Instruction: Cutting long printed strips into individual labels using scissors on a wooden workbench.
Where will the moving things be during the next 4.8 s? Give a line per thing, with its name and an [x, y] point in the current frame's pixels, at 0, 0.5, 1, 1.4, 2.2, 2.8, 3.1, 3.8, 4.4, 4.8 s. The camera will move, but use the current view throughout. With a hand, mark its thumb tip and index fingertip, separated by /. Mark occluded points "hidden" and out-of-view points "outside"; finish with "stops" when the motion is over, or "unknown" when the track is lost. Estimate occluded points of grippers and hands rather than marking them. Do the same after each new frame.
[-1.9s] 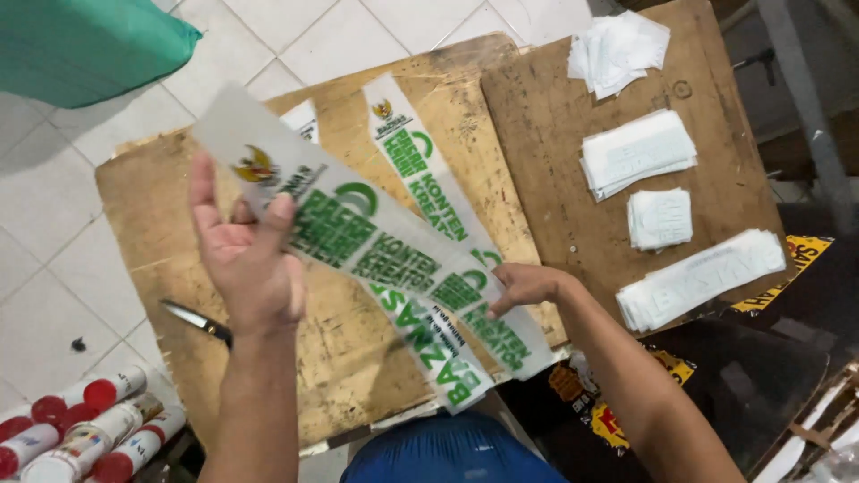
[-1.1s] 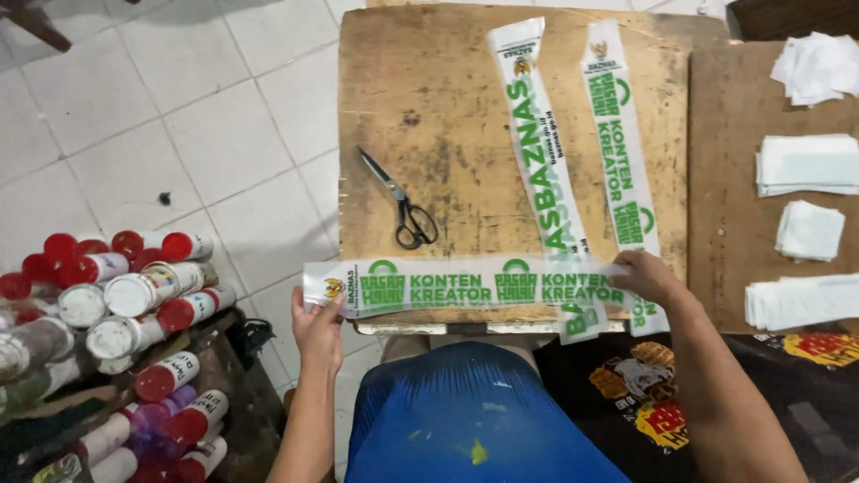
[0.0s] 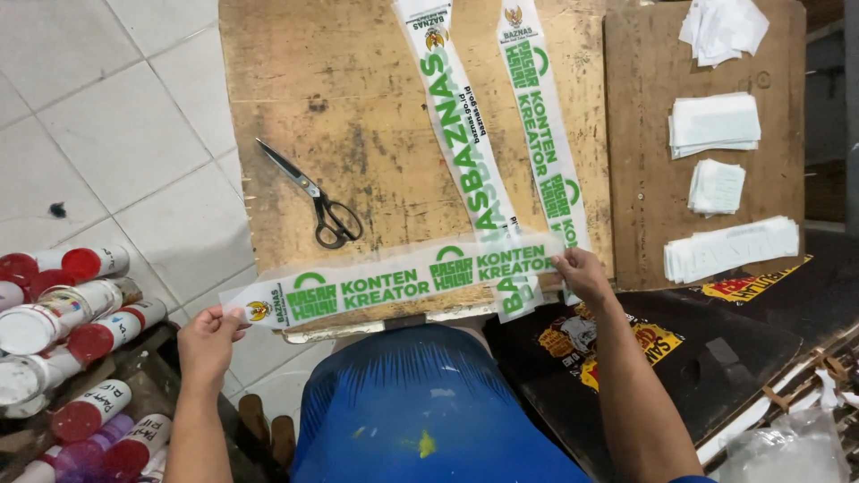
black-handled scissors: [317, 196] [317, 196] [317, 196] [317, 196] [317, 196] [317, 196] [317, 196] [310, 191] [470, 216] [468, 192]
translucent strip with green Pasar Halal Konten Kreator print: [396, 283] [396, 285] [395, 286] [400, 283] [403, 280] [407, 257] [412, 254] [253, 276] [344, 273] [367, 279]
left hand: [237, 313]/[237, 309] [235, 313]/[234, 309] [235, 315]/[235, 311] [237, 314]/[237, 308] [237, 314]/[240, 309] [435, 230]/[424, 190] [432, 221]/[429, 225] [229, 266]/[234, 282] [345, 245]/[332, 259] [372, 250]/[359, 264]
right hand: [551, 258]/[553, 266] [551, 258]/[553, 260] [551, 258]/[553, 260] [554, 258]/[556, 260] [556, 259]/[557, 261] [556, 220]/[557, 217] [544, 187]/[546, 184] [332, 226]/[337, 222] [468, 247]/[459, 254] [465, 204]/[455, 223]

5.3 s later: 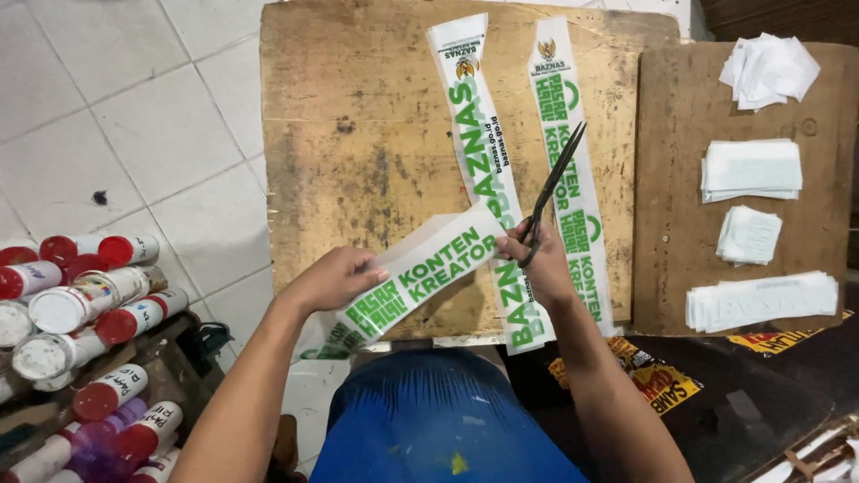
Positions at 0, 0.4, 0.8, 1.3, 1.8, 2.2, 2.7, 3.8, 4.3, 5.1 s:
black-handled scissors: [541, 204] [550, 201] [556, 194] [554, 185] [556, 177] [555, 179] [552, 182] [546, 178] [545, 184] [434, 308]
translucent strip with green Pasar Halal Konten Kreator print: [396, 291] [403, 285] [406, 284] [412, 280] [413, 279] [416, 279] [414, 278] [410, 278] [409, 277] [397, 283]
left hand: [381, 279]/[369, 289] [395, 277]/[379, 284] [400, 276]/[391, 279] [396, 277]/[395, 273] [406, 262]/[404, 265] [407, 263]/[406, 268] [406, 262]/[403, 267] [402, 262]/[396, 271] [397, 256]/[394, 265] [385, 264]/[383, 273]
right hand: [495, 240]/[518, 230] [505, 237]/[527, 228] [510, 233]/[534, 224] [510, 223]/[532, 213] [510, 219]/[533, 209] [512, 221]/[535, 212] [511, 223]/[533, 211] [505, 222]/[527, 209] [507, 215]/[526, 212] [443, 330]/[446, 353]

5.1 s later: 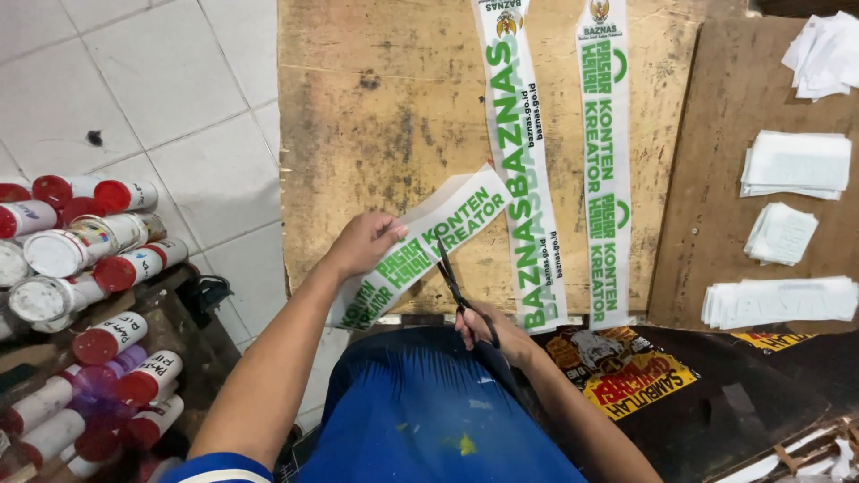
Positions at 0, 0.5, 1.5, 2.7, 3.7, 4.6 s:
black-handled scissors: [454, 286] [447, 288] [445, 290] [411, 241] [473, 110] [426, 210]
translucent strip with green Pasar Halal Konten Kreator print: [413, 255] [413, 257] [406, 264] [368, 303] [358, 182] [349, 184]
left hand: [402, 234]/[399, 243] [403, 236]/[397, 244] [401, 241]/[396, 252] [372, 268]/[370, 275] [351, 158]/[344, 168] [344, 157]/[345, 163]
right hand: [460, 309]/[460, 331] [453, 310]/[456, 331] [446, 314]/[458, 333] [385, 289]/[400, 277] [455, 143]/[470, 145] [429, 232]/[435, 247]

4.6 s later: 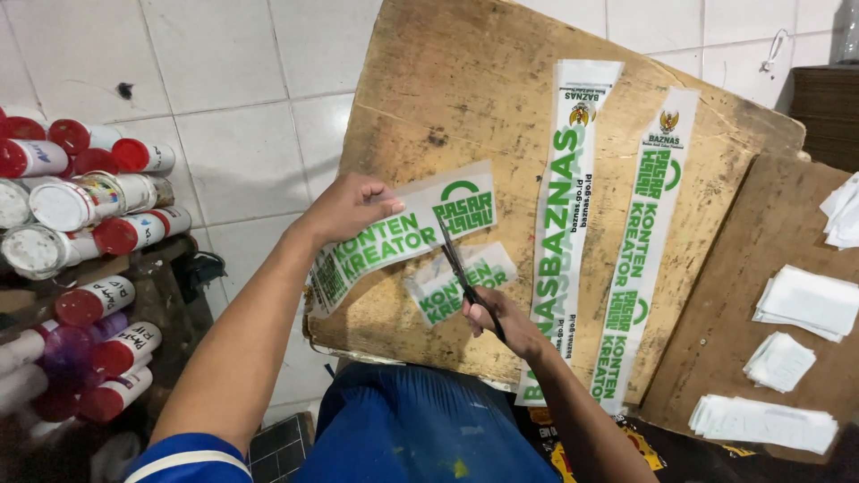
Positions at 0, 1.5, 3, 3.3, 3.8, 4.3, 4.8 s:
black-handled scissors: [463, 278] [459, 249] [537, 222] [534, 215] [547, 206] [551, 199] [543, 202]
translucent strip with green Pasar Halal Konten Kreator print: [396, 237] [397, 231] [416, 297] stops
left hand: [398, 212]/[396, 216] [404, 204]/[397, 213] [373, 288]/[360, 295] [371, 301]/[362, 301] [366, 298]/[364, 301] [347, 307]/[348, 307] [362, 321]/[376, 285]
right hand: [463, 302]/[463, 315] [454, 271]/[471, 286] [493, 274]/[515, 261] [495, 276]/[517, 262] [505, 264]/[526, 250] [510, 259]/[532, 243] [511, 270]/[529, 249]

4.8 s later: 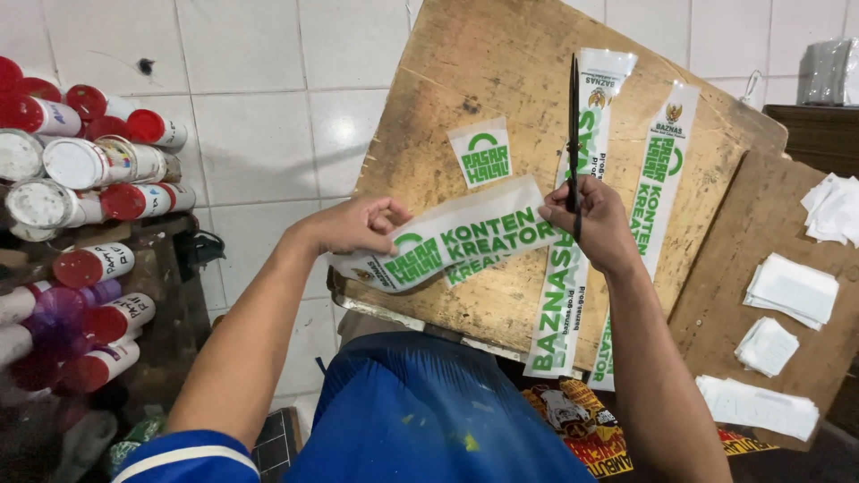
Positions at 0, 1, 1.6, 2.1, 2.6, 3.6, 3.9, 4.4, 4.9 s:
black-handled scissors: [573, 150] [560, 160] [567, 156] [569, 157] [570, 226] [462, 311] stops
translucent strip with green Pasar Halal Konten Kreator print: [446, 239] [455, 237] [463, 238] [464, 238] [457, 252] [449, 271] [449, 270] [445, 270] [439, 279]
left hand: [397, 256]/[409, 228] [432, 244]/[418, 242] [434, 240]/[415, 243] [432, 231]/[423, 236] [437, 235]/[428, 244] [425, 258]/[418, 267] [425, 256]/[415, 266] [424, 257]/[416, 268] [428, 263]/[420, 273]
right hand: [539, 214]/[557, 196] [539, 215]/[552, 201] [543, 211]/[558, 199] [547, 212]/[560, 199] [540, 262]/[553, 266] [464, 341]/[464, 365] [464, 339]/[466, 362] [455, 341]/[466, 360] [462, 350]/[482, 369]

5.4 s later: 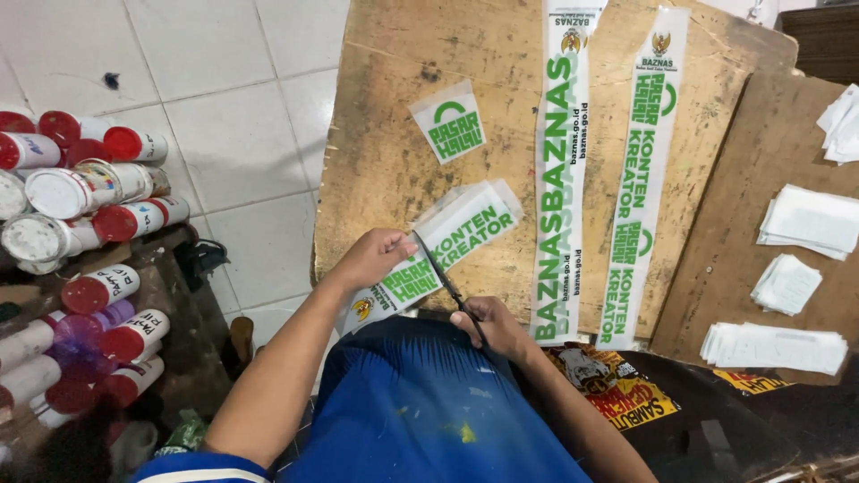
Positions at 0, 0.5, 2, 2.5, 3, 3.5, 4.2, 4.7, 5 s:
black-handled scissors: [447, 284] [458, 259] [515, 199] [520, 195] [519, 190] [523, 197] [467, 275] [459, 269] [455, 268]
translucent strip with green Pasar Halal Konten Kreator print: [393, 286] [399, 296] [435, 267] [439, 266] [439, 264] [437, 252] [447, 224] [440, 220] [434, 218]
left hand: [411, 251]/[406, 262] [420, 253]/[418, 261] [395, 269]/[399, 269] [416, 263]/[411, 270] [413, 259]/[401, 265] [407, 250]/[393, 266] [411, 223]/[404, 230] [403, 217]/[393, 229] [402, 217]/[392, 228]
right hand: [447, 315]/[464, 331] [429, 288]/[439, 296] [479, 252]/[498, 243] [483, 251]/[500, 242] [484, 247]/[500, 238] [497, 246]/[511, 237] [483, 331]/[469, 326] [468, 323]/[467, 322] [460, 324]/[469, 325]

